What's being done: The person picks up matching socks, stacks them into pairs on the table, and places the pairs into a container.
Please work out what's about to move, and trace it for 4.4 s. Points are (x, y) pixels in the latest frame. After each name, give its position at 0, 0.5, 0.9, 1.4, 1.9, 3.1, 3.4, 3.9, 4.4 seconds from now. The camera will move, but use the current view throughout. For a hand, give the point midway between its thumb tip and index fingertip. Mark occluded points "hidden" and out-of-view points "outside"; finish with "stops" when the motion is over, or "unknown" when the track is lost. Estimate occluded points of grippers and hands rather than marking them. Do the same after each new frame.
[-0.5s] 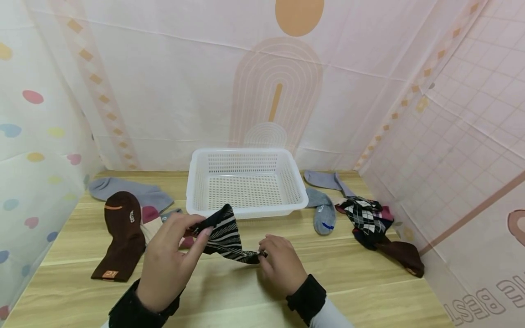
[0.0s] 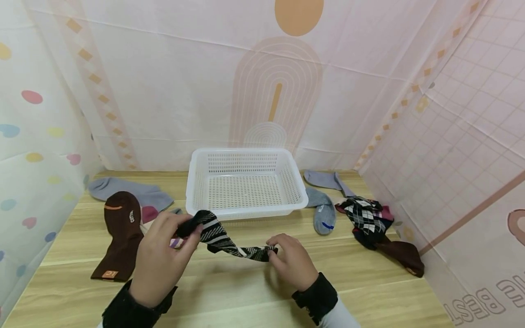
black and white striped sock: (226, 244) (231, 245) (235, 246) (236, 252) (239, 258) (245, 264) (246, 265) (246, 264) (250, 264)
left hand: (187, 224) (172, 230) (173, 236) (177, 234) (185, 240) (189, 255) (188, 262) (187, 259) (209, 256)
right hand: (256, 247) (268, 240) (272, 239) (269, 240) (267, 243) (273, 245) (275, 247) (277, 246) (260, 249)

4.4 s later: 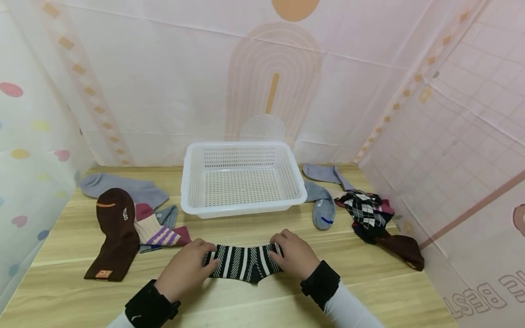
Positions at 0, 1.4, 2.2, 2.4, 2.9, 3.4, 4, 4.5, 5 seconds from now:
black and white argyle sock: (365, 209) (365, 209) (365, 209) (356, 204) (358, 206) (359, 206) (365, 205) (368, 207) (350, 199)
right hand: (258, 246) (309, 213) (346, 196) (349, 196) (351, 200) (354, 195) (362, 180) (364, 171) (363, 166)

